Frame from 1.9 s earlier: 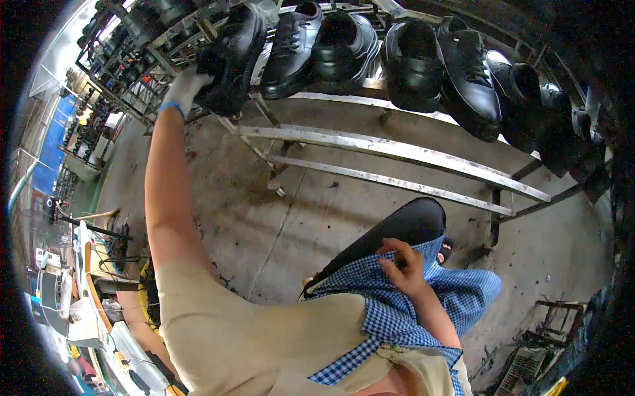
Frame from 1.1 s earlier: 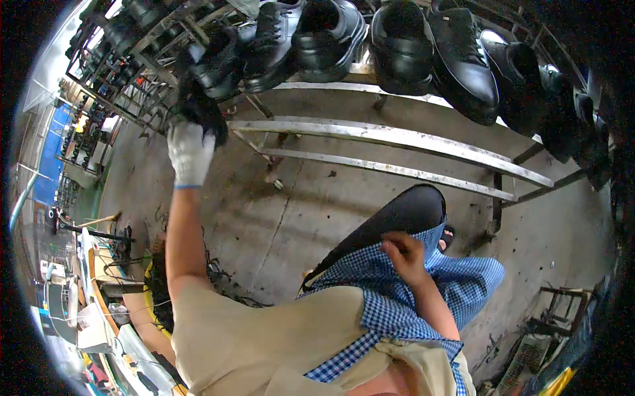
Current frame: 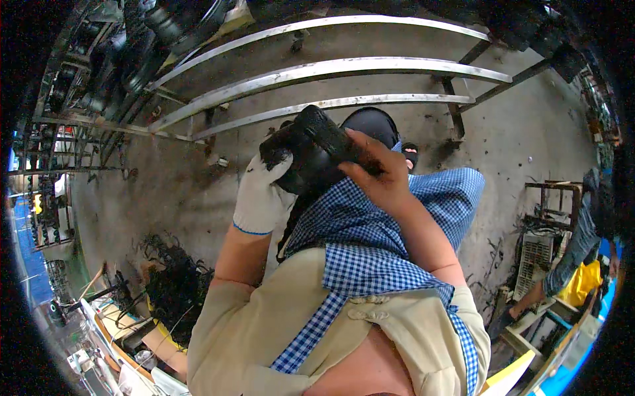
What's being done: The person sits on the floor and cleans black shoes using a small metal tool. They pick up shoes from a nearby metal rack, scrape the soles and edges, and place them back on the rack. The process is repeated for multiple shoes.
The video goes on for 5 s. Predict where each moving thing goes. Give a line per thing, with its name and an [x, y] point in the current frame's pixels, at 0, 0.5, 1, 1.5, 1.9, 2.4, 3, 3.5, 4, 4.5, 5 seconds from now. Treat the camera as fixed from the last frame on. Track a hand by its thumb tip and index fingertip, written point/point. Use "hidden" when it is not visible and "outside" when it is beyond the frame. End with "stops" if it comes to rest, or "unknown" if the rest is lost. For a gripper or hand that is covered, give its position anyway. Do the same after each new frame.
black leather shoe: [310, 150] [294, 151] [302, 150] [298, 144] [303, 155] [290, 177] [269, 153] [314, 133] [317, 132] [334, 152] [290, 146]
small metal knife: hidden [330, 188] [402, 131] [378, 148] [370, 145] [359, 142] hidden hidden hidden [393, 140] [370, 146]
left hand: [290, 159]/[292, 133] [291, 189]/[309, 167] [301, 180]/[302, 160] [343, 211]/[344, 194] [242, 149]/[236, 124] [293, 157]/[270, 117] [193, 119]/[204, 110] [222, 121]/[227, 111] [226, 123]/[233, 116] [324, 189]/[327, 149] [271, 163]/[266, 140]
right hand: [343, 166]/[347, 132] [347, 159]/[333, 148] [362, 143]/[361, 127] [365, 157]/[351, 153] [380, 158]/[357, 157] [361, 157]/[355, 140] [349, 210]/[352, 151] [387, 161]/[381, 143] [391, 146]/[379, 146] [352, 185]/[370, 123] [359, 171]/[372, 133]

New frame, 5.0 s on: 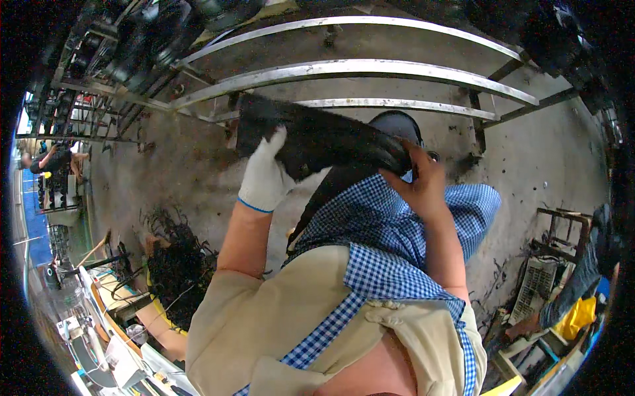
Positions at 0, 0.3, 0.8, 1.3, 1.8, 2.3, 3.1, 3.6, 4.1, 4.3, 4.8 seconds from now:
black leather shoe: [317, 141] [322, 152] [318, 157] [322, 156] [321, 156] [355, 197] [358, 203] stops
small metal knife: [399, 151] [384, 153] [358, 157] [355, 153] hidden hidden hidden [382, 187] [383, 192] [383, 190] [384, 187]
left hand: [296, 155]/[294, 131] [304, 186]/[316, 150] [315, 191]/[339, 163] [323, 182]/[337, 152] [335, 186]/[345, 171] [371, 205]/[372, 201] [374, 196]/[374, 198] [363, 203]/[362, 195] [358, 204]/[363, 198] [363, 201]/[364, 198] [361, 197]/[363, 197]
right hand: [383, 175]/[401, 138] [395, 166]/[407, 137] [388, 183]/[369, 154] [389, 181]/[367, 155] [389, 181]/[367, 158] [405, 206]/[395, 196] [405, 193]/[395, 183] [400, 202]/[390, 191] [398, 209]/[388, 196] [400, 209]/[390, 195] [404, 204]/[394, 191]

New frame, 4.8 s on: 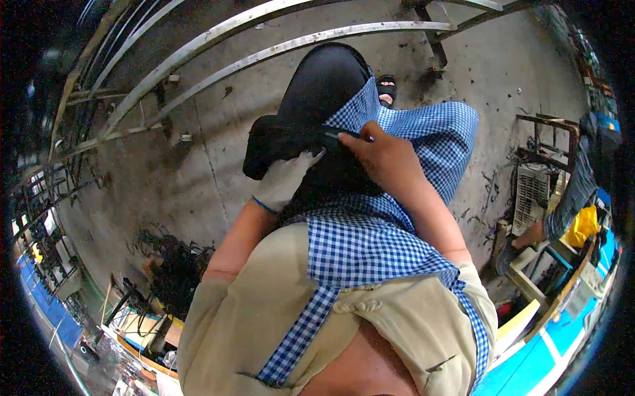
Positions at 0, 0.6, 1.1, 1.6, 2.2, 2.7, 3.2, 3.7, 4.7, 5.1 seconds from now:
small metal knife: [335, 136] [339, 141] [331, 133] [336, 142] [341, 141] [333, 137] [325, 131] [311, 138] [317, 138] [308, 143]
left hand: [312, 155]/[317, 152] [310, 165]/[318, 154] [306, 170]/[321, 155] [309, 163]/[318, 155] [309, 160]/[317, 155] [309, 162]/[317, 150] [309, 155]/[312, 151] [313, 161]/[311, 159] stops
right hand: [366, 150]/[349, 138] [366, 151]/[352, 144] [358, 145]/[342, 137] [367, 151]/[351, 142] [366, 152]/[354, 143] [355, 150]/[349, 140] [340, 142]/[335, 129] [335, 140]/[334, 136] [338, 140]/[334, 131] [332, 141]/[335, 138]

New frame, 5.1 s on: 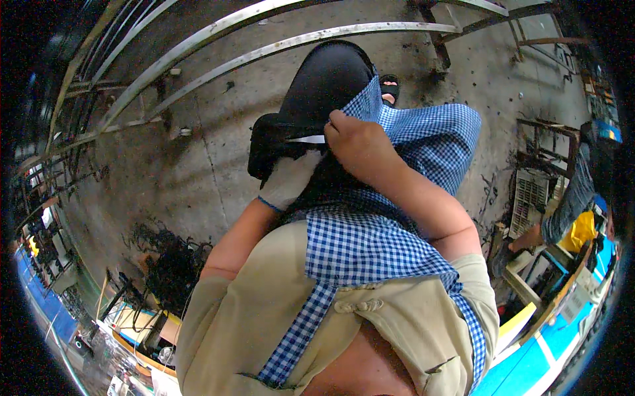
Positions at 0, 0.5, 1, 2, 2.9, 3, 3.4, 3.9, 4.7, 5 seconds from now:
small metal knife: [312, 140] [316, 129] [335, 109] [342, 138] [331, 135] [331, 134] [342, 137] stops
right hand: [336, 139]/[339, 136] [335, 134]/[336, 124] [343, 125]/[345, 116] [372, 154]/[355, 140] [362, 145]/[346, 137] [363, 144]/[346, 135] [366, 147]/[362, 141] [359, 147]/[355, 140] stops

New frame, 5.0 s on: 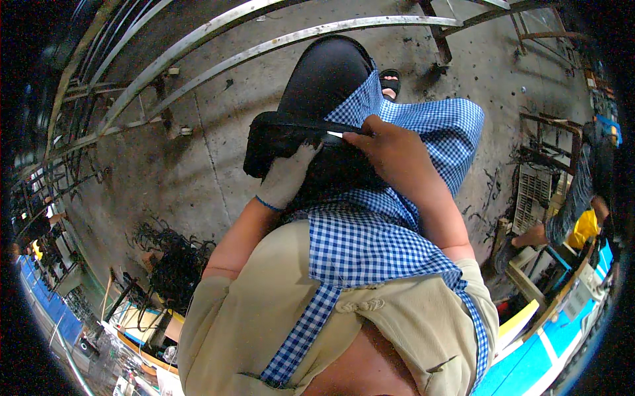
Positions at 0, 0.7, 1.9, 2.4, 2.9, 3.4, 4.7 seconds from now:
small metal knife: [338, 135] [333, 124] [335, 122] [312, 136] [307, 130] [322, 112] [346, 138]
left hand: [311, 146]/[311, 146] [315, 152]/[313, 144] [317, 154]/[314, 145] [311, 156]/[312, 152] [316, 153]/[313, 150] [321, 152]/[316, 145] [307, 166]/[320, 147]
right hand: [363, 146]/[353, 138] [361, 140]/[346, 129] [350, 138]/[347, 123] [338, 140]/[338, 136] [333, 131]/[335, 128] [339, 129]/[341, 116] [365, 150]/[357, 128]

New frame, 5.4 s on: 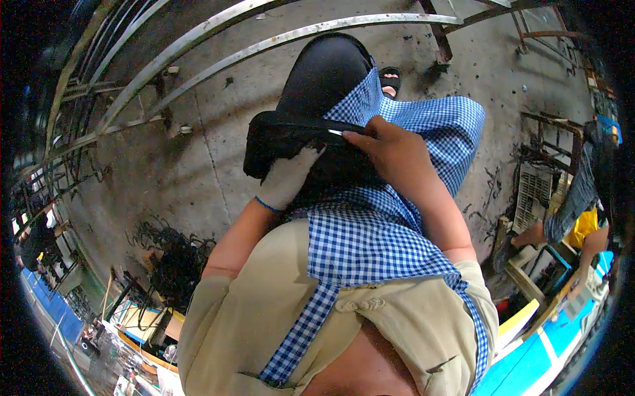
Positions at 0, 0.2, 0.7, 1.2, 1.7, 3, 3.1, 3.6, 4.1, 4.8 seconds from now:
black leather shoe: [316, 151] [316, 151] [314, 151] [315, 152] [315, 151] [316, 149] [315, 148] [354, 157] [313, 156] [311, 150]
small metal knife: [338, 133] [336, 132] [328, 129] [311, 138] [314, 138] [378, 81] [373, 96] [363, 117] [352, 139] hidden
left hand: [310, 163]/[319, 148] [309, 162]/[319, 146] [317, 150]/[318, 141] [312, 149]/[310, 148] [319, 153]/[315, 144] [308, 171]/[320, 159] [304, 176]/[316, 166] [333, 169]/[354, 154] [302, 163]/[313, 145] [312, 161]/[317, 142]
right hand: [367, 147]/[351, 137] [367, 147]/[349, 135] [346, 136]/[340, 123] [335, 135]/[334, 129] [338, 133]/[333, 126] [361, 107]/[360, 103] [359, 113]/[357, 106] [434, 145]/[426, 120] [384, 154]/[366, 143] [369, 130]/[367, 99]

